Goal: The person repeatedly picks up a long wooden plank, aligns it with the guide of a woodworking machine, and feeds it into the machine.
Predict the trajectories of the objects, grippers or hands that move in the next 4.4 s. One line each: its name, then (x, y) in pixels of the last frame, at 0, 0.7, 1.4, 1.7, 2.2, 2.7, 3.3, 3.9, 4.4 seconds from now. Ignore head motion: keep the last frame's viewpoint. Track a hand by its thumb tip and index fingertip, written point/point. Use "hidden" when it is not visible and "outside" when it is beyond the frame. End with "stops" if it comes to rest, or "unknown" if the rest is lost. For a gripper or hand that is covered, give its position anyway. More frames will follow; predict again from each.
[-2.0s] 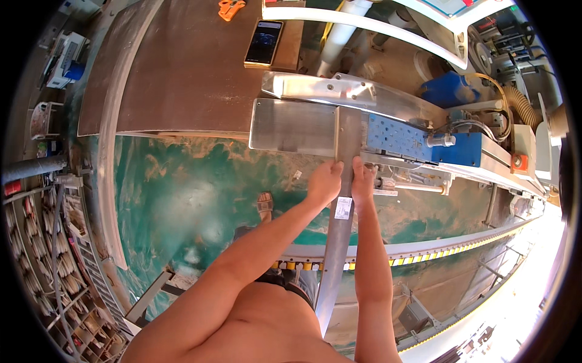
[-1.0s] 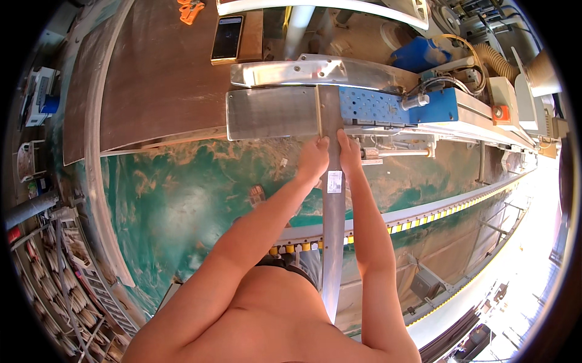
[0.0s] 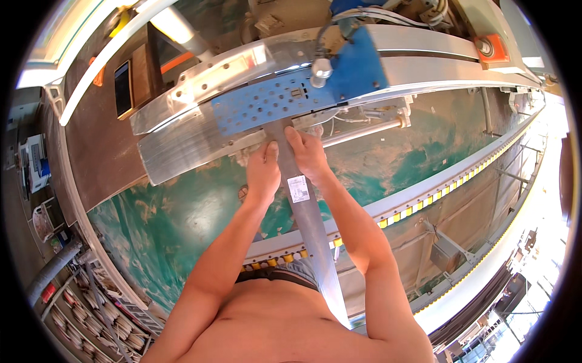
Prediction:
narrow brown wooden plank with white label: (316, 245) (373, 232) (383, 202) (425, 246) (434, 255) (446, 241) (461, 224) (475, 207) (483, 202)
left hand: (274, 145)/(279, 145) (329, 122)/(330, 126) (363, 74)/(359, 80) (433, 165)/(430, 156) (425, 246)/(443, 239) (446, 226)/(457, 221) (457, 219)/(467, 214) (469, 209)/(479, 206) (480, 199)/(487, 195)
right hand: (290, 129)/(289, 147) (350, 108)/(340, 124) (448, 190)/(439, 187) (416, 298)/(411, 297) (399, 303)/(404, 309) (420, 288)/(423, 294) (435, 278)/(437, 285) (447, 271)/(449, 276) (458, 261)/(460, 266)

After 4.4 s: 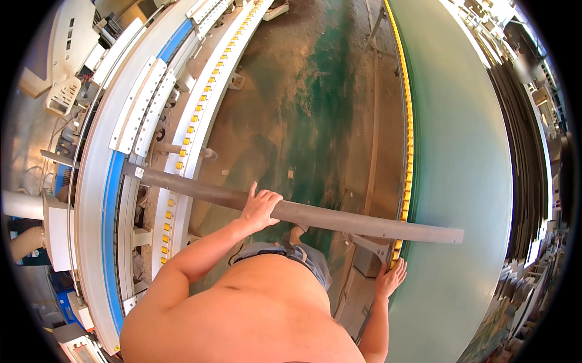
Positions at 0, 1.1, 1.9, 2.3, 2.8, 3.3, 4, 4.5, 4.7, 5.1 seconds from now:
narrow brown wooden plank with white label: (291, 211) (307, 142) (310, 99) (316, 72) (319, 54) (318, 52) (320, 36) (324, 19) (325, 13) (337, 2)
left hand: (277, 221)/(282, 199) (298, 153)/(301, 133) (308, 109)/(311, 90) (304, 88)/(307, 73) (310, 67)/(311, 54) (320, 55)/(322, 43) (326, 37)/(328, 27) (323, 25)/(324, 17) (322, 19)/(324, 12) (321, 11)/(322, 4)
right hand: (387, 263)/(403, 258) (400, 201)/(416, 190) (405, 201)/(419, 191) (404, 170)/(416, 161) (405, 134)/(416, 126) (408, 100)/(417, 94) (408, 81)/(417, 75) (402, 62)/(409, 55) (400, 58)/(407, 51) (398, 55)/(408, 50)

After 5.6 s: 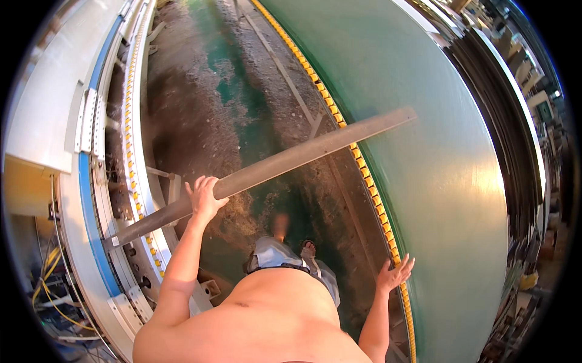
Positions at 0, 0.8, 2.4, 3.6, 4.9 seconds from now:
narrow brown wooden plank with white label: (264, 170) (290, 58) hidden hidden hidden
left hand: (228, 202)/(218, 181) (221, 135)/(213, 127) (391, 361)/(394, 358) outside outside
right hand: (389, 263)/(408, 256) (308, 344)/(314, 350) outside outside outside

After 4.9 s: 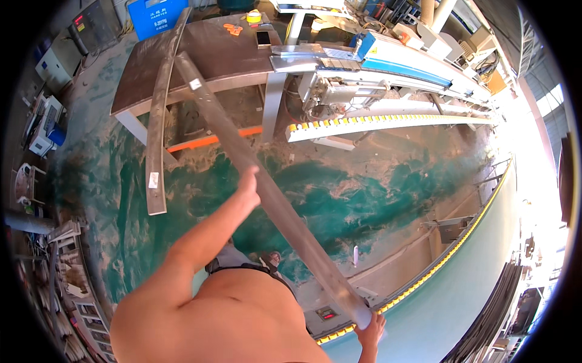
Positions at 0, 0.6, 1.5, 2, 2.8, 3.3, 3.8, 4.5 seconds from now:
wider brown wooden plank with drilled holes and white label: (271, 200) (345, 174) (354, 151) (350, 137) (354, 131) (363, 109) (383, 101) (392, 135)
left hand: (259, 166)/(266, 170) (358, 216)/(356, 221) (314, 86)/(314, 95) (315, 86)/(315, 94) (319, 85)/(320, 94) (322, 84)/(324, 93) (335, 86)/(336, 94) (352, 83)/(351, 90)
right hand: (359, 327)/(373, 315) (369, 340)/(384, 332) (338, 92)/(339, 95) (327, 81)/(322, 93) (330, 79)/(326, 92) (332, 83)/(330, 95) (345, 82)/(343, 94) (362, 79)/(360, 91)

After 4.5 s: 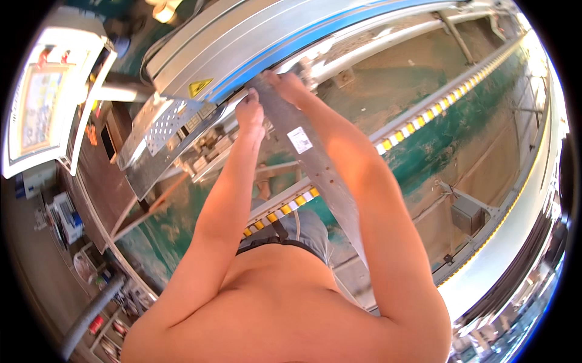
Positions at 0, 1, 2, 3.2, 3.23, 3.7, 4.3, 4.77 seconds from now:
wider brown wooden plank with drilled holes and white label: (333, 191) (428, 218) (465, 199) (486, 169) (486, 168) (495, 159) (506, 145) (512, 137)
left hand: (254, 89)/(262, 94) (413, 222)/(442, 213) (453, 170)/(476, 162) (478, 135)/(495, 129) (479, 134)/(495, 128) (488, 127)/(501, 122) (497, 127)/(509, 123) (504, 115)/(514, 112)
right hand: (267, 74)/(277, 86) (327, 245)/(320, 247) (515, 312)/(506, 317) (470, 223)/(480, 224) (471, 222)/(481, 222) (482, 210)/(491, 210) (495, 199)/(501, 202) (496, 198)/(502, 201)

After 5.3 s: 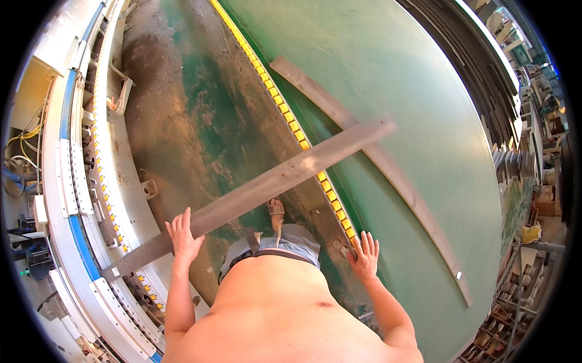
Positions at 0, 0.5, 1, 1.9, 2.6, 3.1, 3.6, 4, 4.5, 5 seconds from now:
narrow brown wooden plank with white label: (387, 165) (387, 165) (395, 218) hidden hidden (357, 142) (370, 149) (345, 107) (386, 153) (386, 153)
wider brown wooden plank with drilled holes and white label: (255, 192) (238, 115) (174, 67) (131, 84) (129, 53) (142, 6) outside (185, 2) outside hidden
left hand: (204, 239)/(189, 210) (182, 209)/(169, 177) (177, 179)/(166, 149) (172, 133)/(165, 108) (160, 100)/(158, 79) (153, 80)/(149, 62) (144, 78)/(142, 58) (139, 64)/(139, 46) (228, 105)/(230, 103) (333, 223)/(336, 219)
right hand: (350, 254)/(357, 237) (335, 230)/(341, 211) (340, 172)/(351, 155) (347, 154)/(360, 149) (332, 103)/(346, 100) (324, 105)/(338, 101) (298, 82)/(311, 80) (269, 28)/(275, 25) (273, 190)/(279, 190) (310, 303)/(311, 304)

